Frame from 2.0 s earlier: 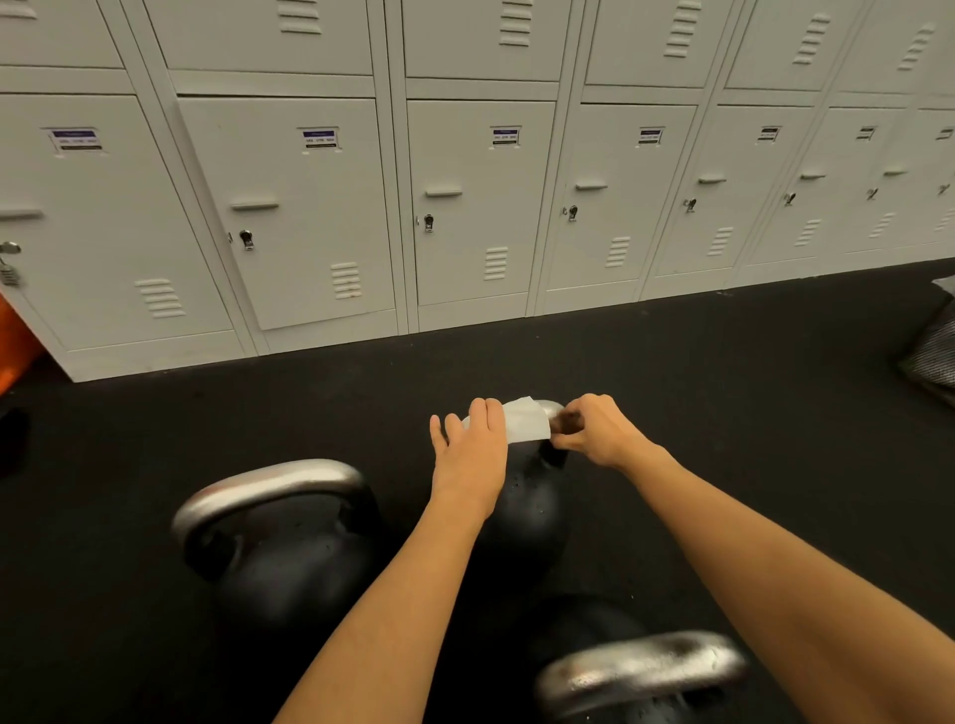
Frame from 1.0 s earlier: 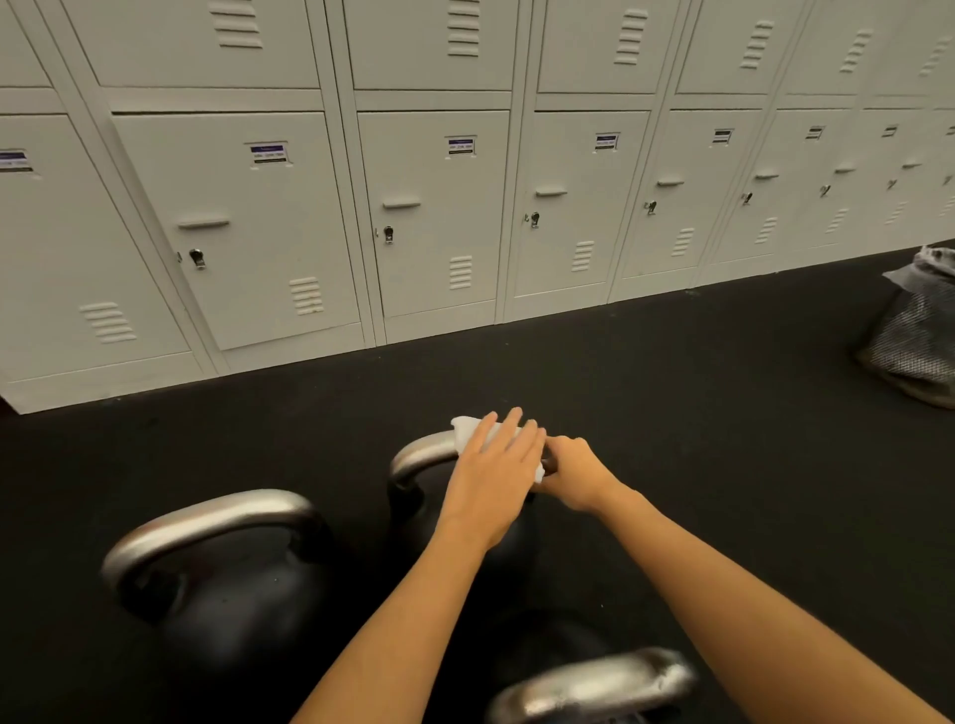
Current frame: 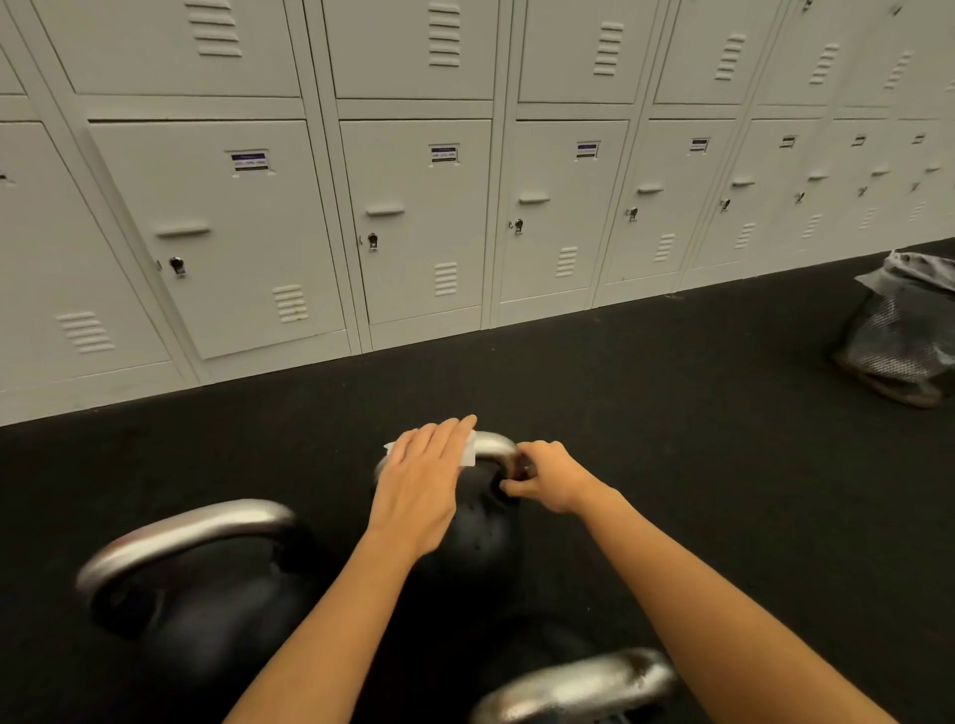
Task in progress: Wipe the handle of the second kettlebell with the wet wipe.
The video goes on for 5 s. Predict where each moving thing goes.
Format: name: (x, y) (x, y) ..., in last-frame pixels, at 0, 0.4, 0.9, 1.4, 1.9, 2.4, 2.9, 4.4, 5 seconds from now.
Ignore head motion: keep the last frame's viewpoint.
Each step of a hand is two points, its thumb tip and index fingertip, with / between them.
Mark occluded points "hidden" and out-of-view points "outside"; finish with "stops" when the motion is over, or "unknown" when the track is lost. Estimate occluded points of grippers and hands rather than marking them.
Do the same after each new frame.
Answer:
white wet wipe: (442, 446) (477, 444) (473, 444) (484, 449) (484, 447) (460, 451) (491, 447) (477, 442) (441, 444)
left hand: (454, 464)/(471, 406) (504, 476)/(522, 417) (481, 465)/(498, 407) (489, 462)/(499, 406) (498, 480)/(531, 423) (458, 496)/(504, 437) (503, 481)/(542, 428) (488, 476)/(518, 412) (461, 461)/(475, 407)

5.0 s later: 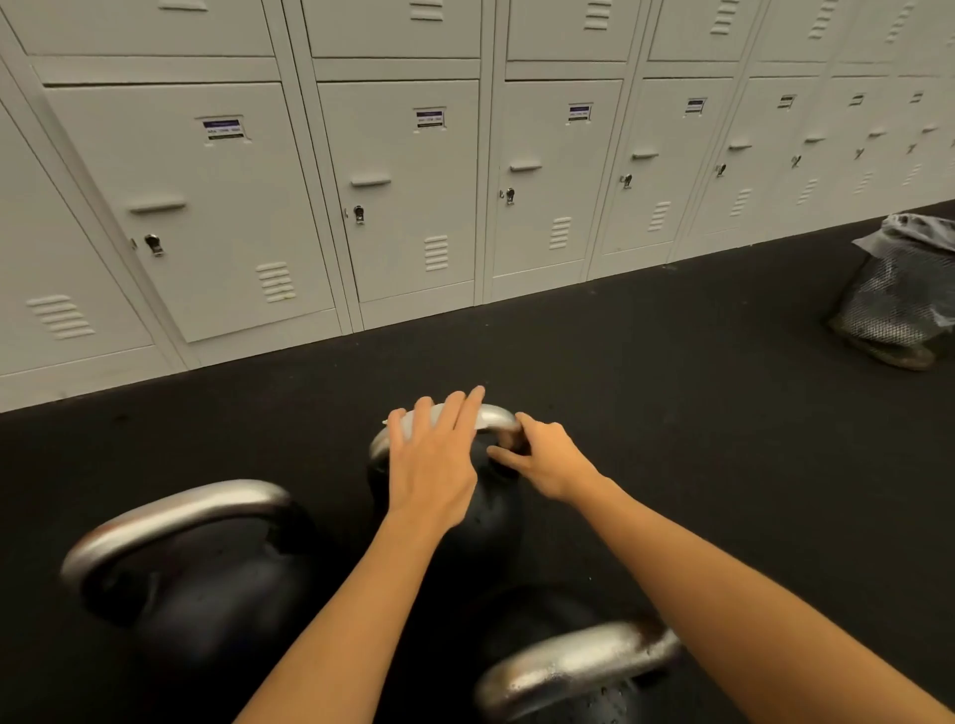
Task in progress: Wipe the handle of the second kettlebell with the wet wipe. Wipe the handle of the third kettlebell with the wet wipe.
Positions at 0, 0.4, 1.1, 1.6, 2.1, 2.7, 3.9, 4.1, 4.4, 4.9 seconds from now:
white wet wipe: (437, 418) (458, 416) (396, 430) (214, 639) outside outside hidden hidden hidden outside
left hand: (459, 435)/(472, 379) (465, 449)/(489, 389) (385, 438)/(407, 413) (172, 587)/(201, 575) outside unknown
right hand: (490, 449)/(504, 442) (490, 441)/(499, 430) (450, 438)/(434, 372) (213, 606)/(294, 507) outside outside unknown

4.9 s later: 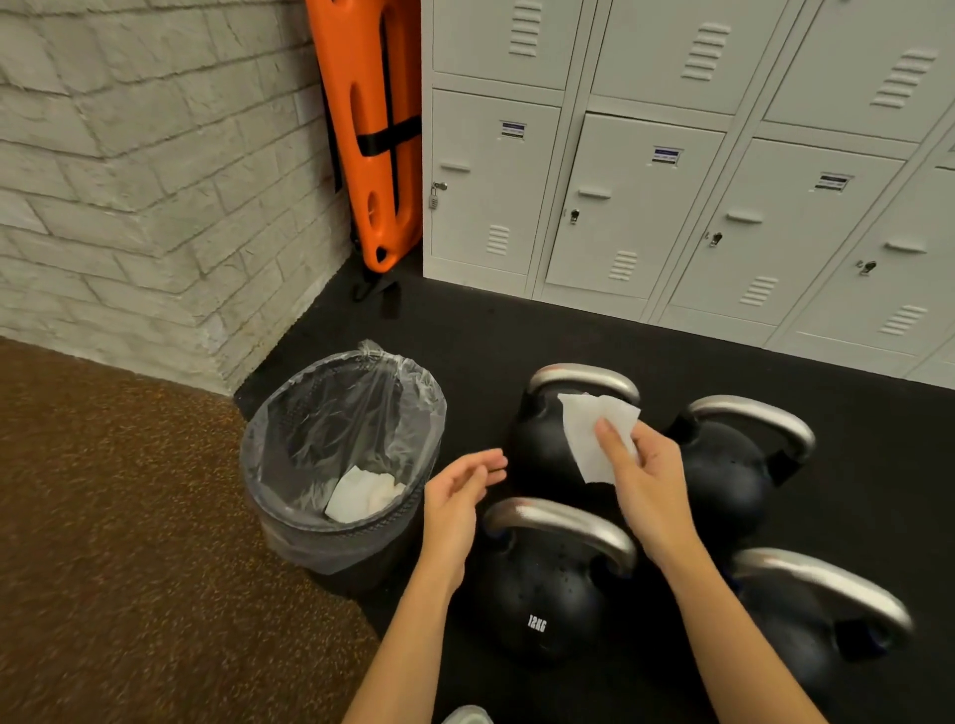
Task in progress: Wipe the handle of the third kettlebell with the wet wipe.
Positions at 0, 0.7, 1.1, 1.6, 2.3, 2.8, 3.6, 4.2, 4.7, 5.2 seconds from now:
white wet wipe: (597, 433) (536, 512) (552, 512) (544, 512) (539, 517) (511, 510) (544, 508) (563, 525) (565, 530) (610, 544)
left hand: (484, 470)/(503, 454) (492, 504)/(518, 502) (487, 504)/(516, 506) (488, 505)/(518, 506) (488, 505)/(516, 505) (489, 495)/(521, 498) (509, 562)/(517, 471) (543, 543)/(567, 486) (537, 556)/(577, 505) (581, 561)/(627, 513)
right hand: (599, 421)/(589, 442) (524, 545)/(503, 496) (540, 552)/(516, 500) (531, 562)/(506, 513) (535, 602)/(507, 529) (511, 519)/(494, 493) (521, 546)/(499, 501) (592, 533)/(607, 509) (599, 561)/(610, 542) (601, 567)/(616, 541)

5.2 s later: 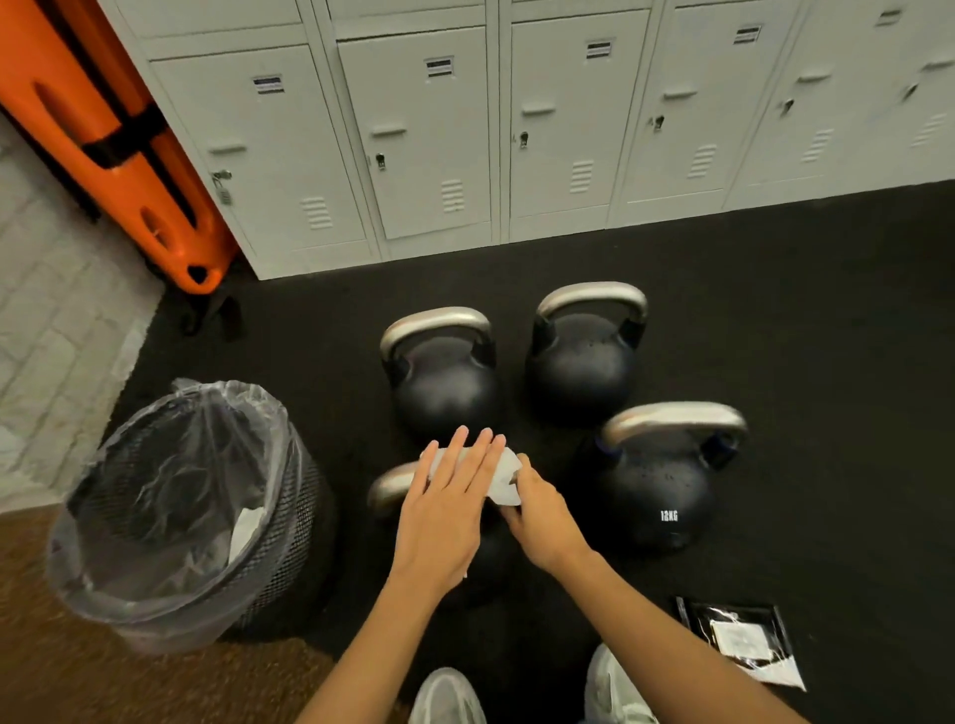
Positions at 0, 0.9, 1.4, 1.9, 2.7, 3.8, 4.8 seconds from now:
white wet wipe: (486, 473) (492, 476) (467, 466) (497, 475) (495, 471) (500, 469) (454, 493)
left hand: (468, 501)/(491, 439) (477, 496)/(498, 448) (451, 477)/(458, 444) (492, 500)/(511, 453) (493, 508)/(514, 448) (499, 501)/(513, 445) (451, 539)/(469, 475)

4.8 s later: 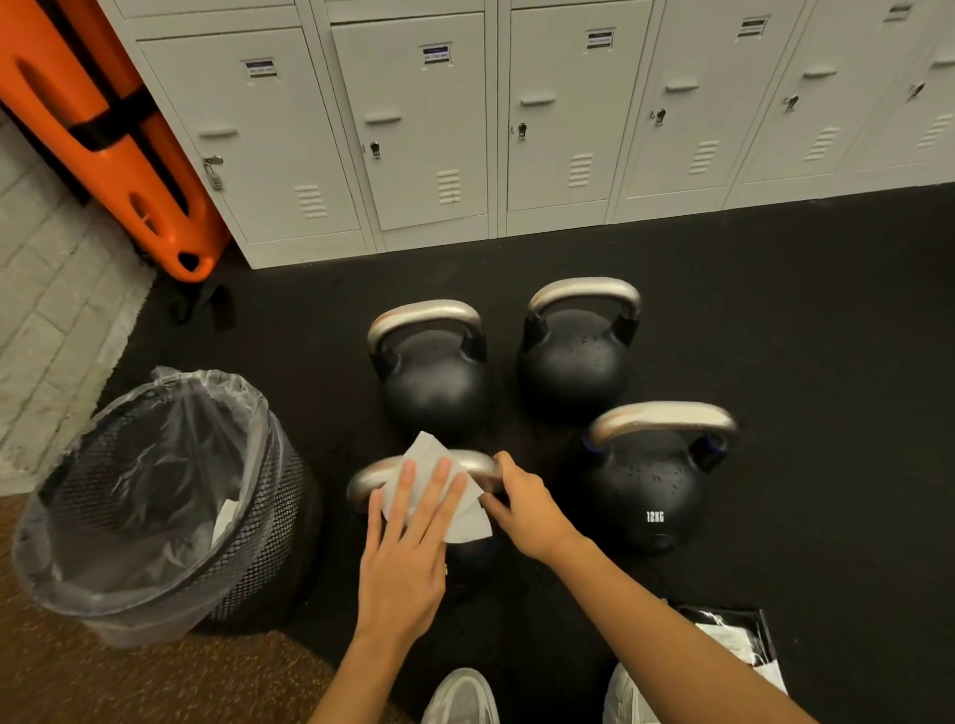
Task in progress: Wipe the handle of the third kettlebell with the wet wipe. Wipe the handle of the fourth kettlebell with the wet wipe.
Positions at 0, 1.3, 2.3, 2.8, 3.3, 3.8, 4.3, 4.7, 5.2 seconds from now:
white wet wipe: (434, 490) (488, 467) (663, 390) (702, 298) (597, 274) (549, 363) (561, 367) (547, 347) (555, 368)
left hand: (430, 536)/(451, 473) (492, 483)/(493, 453) (649, 357)/(649, 352) (629, 271)/(638, 247) (519, 280)/(528, 244) (535, 371)/(508, 330) (549, 311)/(548, 238) (507, 321)/(499, 250) (524, 308)/(503, 318)
right hand: (475, 493)/(483, 471) (481, 496)/(476, 474) (670, 384)/(650, 390) (774, 254)/(726, 284) (665, 200)/(678, 226) (676, 242)/(667, 264) (616, 278)/(531, 346) (617, 298)/(597, 253) (604, 312)/(601, 310)

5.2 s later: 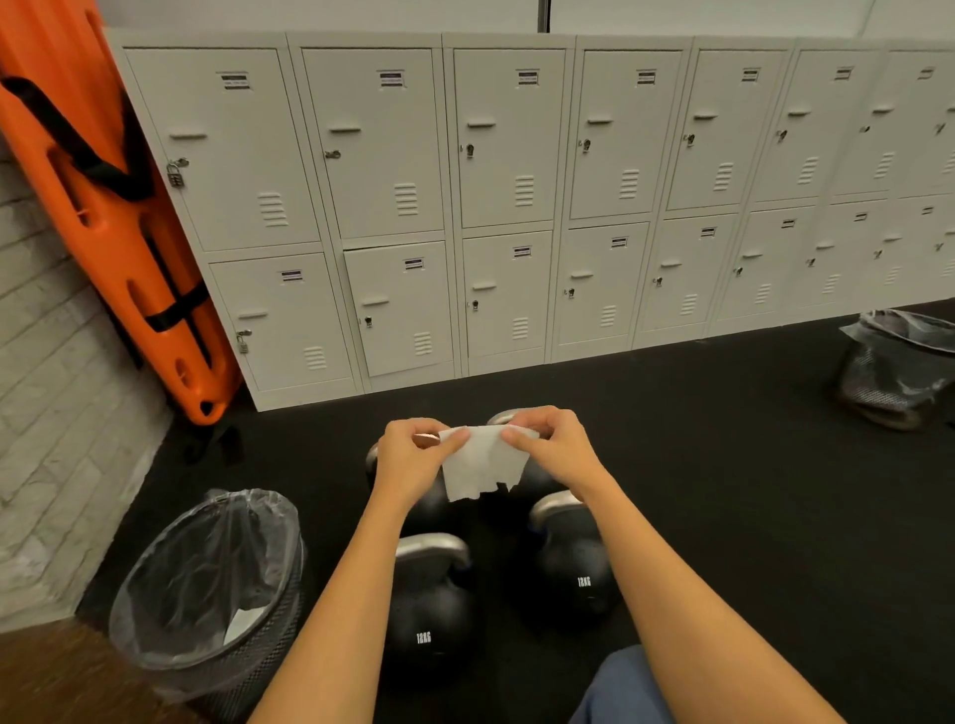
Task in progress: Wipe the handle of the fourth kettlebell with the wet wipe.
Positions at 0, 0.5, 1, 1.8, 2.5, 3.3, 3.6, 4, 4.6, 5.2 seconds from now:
white wet wipe: (483, 458) (503, 474) (585, 436) (545, 511) (549, 502) (558, 488) (529, 507) (538, 500) (544, 504) (553, 509)
left hand: (466, 430)/(457, 435) (480, 439)/(457, 449) (543, 418)/(580, 422) (529, 511)/(546, 507) (527, 509)/(543, 505) (528, 512)/(537, 501) stops
right hand: (504, 430)/(504, 429) (510, 467)/(511, 469) (567, 447)/(564, 463) (556, 530)/(538, 505) (560, 521)/(543, 494) (566, 490)/(556, 498) (532, 505)/(526, 515) (544, 500)/(534, 503) (554, 515)/(536, 499) (565, 525)/(544, 499)

